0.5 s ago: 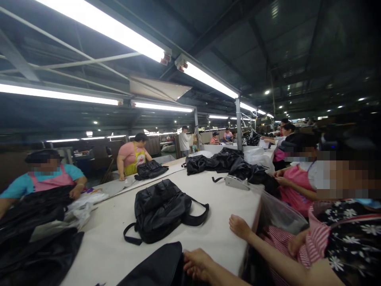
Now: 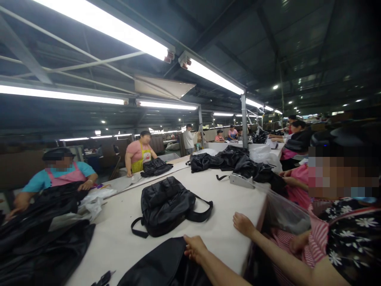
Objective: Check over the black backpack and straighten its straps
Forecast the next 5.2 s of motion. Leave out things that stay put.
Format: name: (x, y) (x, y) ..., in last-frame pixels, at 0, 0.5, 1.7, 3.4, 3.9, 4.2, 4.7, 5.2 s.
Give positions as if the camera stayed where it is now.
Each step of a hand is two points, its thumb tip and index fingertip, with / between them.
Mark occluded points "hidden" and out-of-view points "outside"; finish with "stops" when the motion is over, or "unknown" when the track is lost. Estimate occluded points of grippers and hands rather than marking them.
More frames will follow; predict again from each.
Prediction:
black backpack with flap and two front pockets: (164, 269) outside outside outside outside outside outside outside
right hand: (185, 237)/(184, 245) (190, 255)/(192, 260) outside (224, 254)/(214, 242) unknown

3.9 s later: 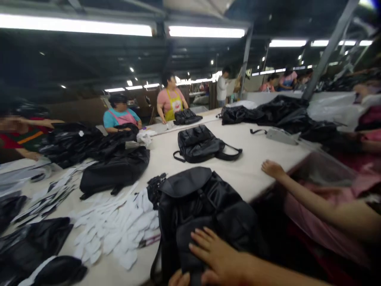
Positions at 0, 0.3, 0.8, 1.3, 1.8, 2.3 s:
black backpack with flap and two front pockets: (202, 221) (210, 231) (205, 230) stops
right hand: (211, 272)/(195, 239) (290, 218)/(288, 193) (264, 228)/(262, 212) (263, 228)/(262, 212) (238, 241)/(234, 218) (244, 232)/(248, 211)

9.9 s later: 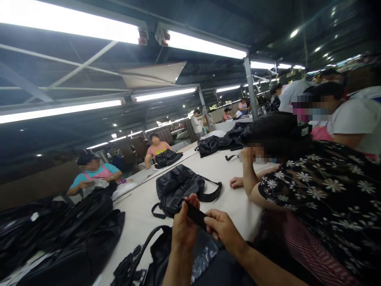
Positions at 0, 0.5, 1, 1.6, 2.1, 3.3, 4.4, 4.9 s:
black backpack with flap and two front pockets: (205, 262) outside outside (199, 254) (212, 277) outside outside outside
left hand: (187, 204)/(189, 201) (191, 203)/(196, 205) (200, 204)/(204, 205) (201, 216)/(198, 217) (200, 208)/(202, 207) (179, 204)/(183, 204) (189, 237)/(186, 231) (166, 231)/(165, 224)
right hand: (204, 219)/(206, 225) (251, 250)/(257, 257) (242, 251)/(245, 258) (233, 254)/(244, 262) (247, 247)/(259, 259) (240, 270)/(243, 283) outside/(256, 279) (219, 233)/(215, 218)

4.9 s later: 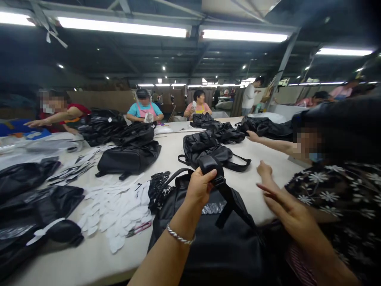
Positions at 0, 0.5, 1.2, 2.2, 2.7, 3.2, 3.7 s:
black backpack with flap and two front pockets: (208, 234) (231, 214) (214, 201) (221, 199) (206, 225) (203, 228) (206, 230)
left hand: (219, 172)/(216, 167) (229, 180)/(228, 176) (280, 256)/(283, 252) (263, 202)/(263, 203) (245, 219)/(246, 212) (243, 230)/(244, 228) (273, 266)/(268, 273)
right hand: (265, 201)/(261, 188) (231, 177)/(231, 182) (287, 191)/(277, 192) (261, 160)/(259, 166) (284, 242)/(282, 249) (286, 277)/(280, 275) (294, 281)/(291, 282)

